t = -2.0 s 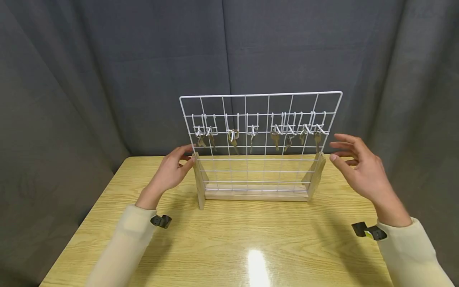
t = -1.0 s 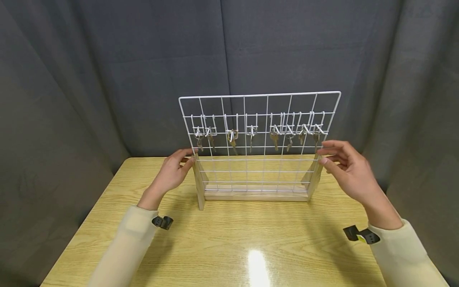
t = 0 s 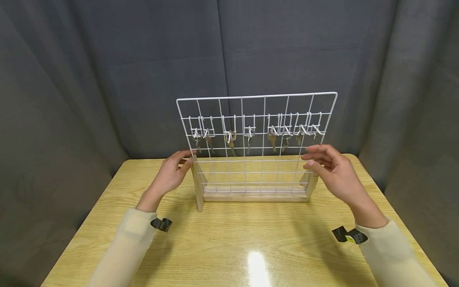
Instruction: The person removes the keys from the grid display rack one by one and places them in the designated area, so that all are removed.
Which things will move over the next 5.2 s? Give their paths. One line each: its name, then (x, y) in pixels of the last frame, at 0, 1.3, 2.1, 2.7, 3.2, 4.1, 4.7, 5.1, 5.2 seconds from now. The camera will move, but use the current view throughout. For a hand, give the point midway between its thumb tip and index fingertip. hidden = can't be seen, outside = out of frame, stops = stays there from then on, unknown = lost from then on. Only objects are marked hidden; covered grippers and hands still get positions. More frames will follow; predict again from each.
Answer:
right hand: (303, 155) (281, 159) (268, 160) (253, 158) (246, 159) (229, 159) (220, 157) (216, 156) (215, 156)

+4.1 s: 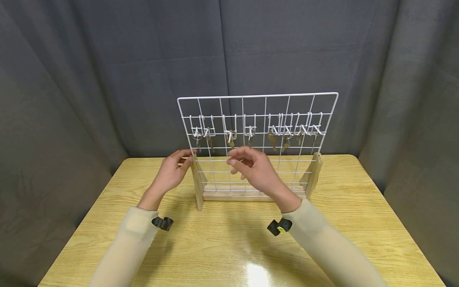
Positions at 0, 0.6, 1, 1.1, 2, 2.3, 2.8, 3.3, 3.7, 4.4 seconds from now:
right hand: (230, 158) (221, 157) (217, 155) (216, 155) (207, 150) (206, 148) stops

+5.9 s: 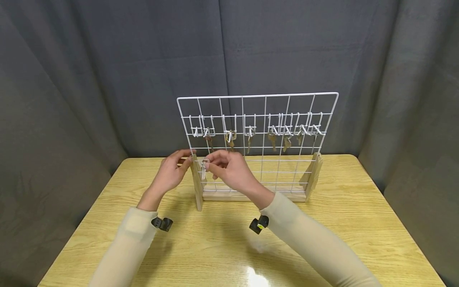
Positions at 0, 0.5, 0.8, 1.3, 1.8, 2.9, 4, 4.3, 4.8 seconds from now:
silver key on a ring: (204, 167) (208, 176) (210, 181) (212, 190) (214, 199) (213, 217) (215, 222) stops
right hand: (207, 163) (212, 170) (214, 175) (217, 183) (218, 192) (216, 209) (219, 215) stops

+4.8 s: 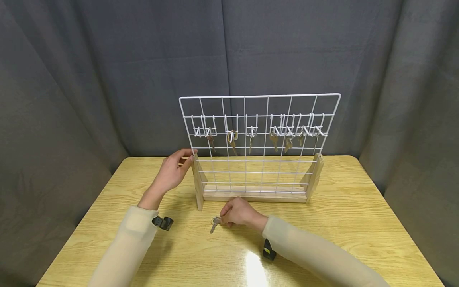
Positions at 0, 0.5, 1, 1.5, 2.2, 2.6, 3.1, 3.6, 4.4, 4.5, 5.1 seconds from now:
right hand: (222, 215) (223, 209) (222, 202) (222, 196) (221, 183) (219, 178) (219, 168) (218, 158) (216, 149) (215, 148) (211, 146)

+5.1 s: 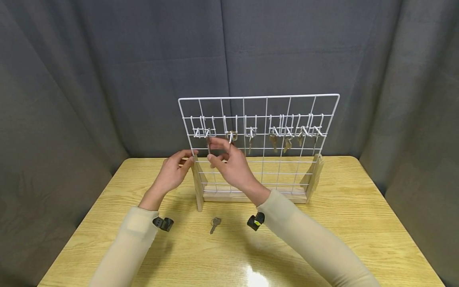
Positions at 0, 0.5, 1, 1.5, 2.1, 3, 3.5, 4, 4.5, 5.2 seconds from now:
silver key on a ring: (209, 143) (207, 144) (206, 146) (207, 149) (206, 150) (205, 155) (208, 163) (212, 173) (215, 181) (218, 199)
right hand: (211, 147) (210, 147) (210, 148) (209, 148) (209, 148) (209, 152) (213, 158) (216, 168) (219, 175) (222, 192)

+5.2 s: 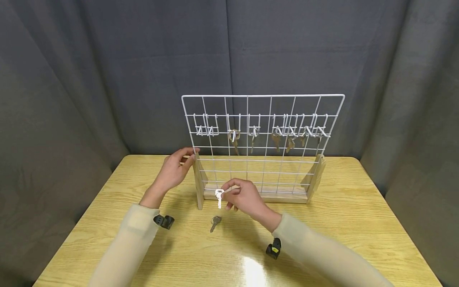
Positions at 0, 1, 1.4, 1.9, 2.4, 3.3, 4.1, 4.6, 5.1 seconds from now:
silver key on a ring: (219, 197) (222, 213) (224, 219) (225, 220) stops
right hand: (223, 190) (226, 206) (227, 210) (228, 212) (229, 215) (231, 207) (232, 192) (232, 185) (233, 179)

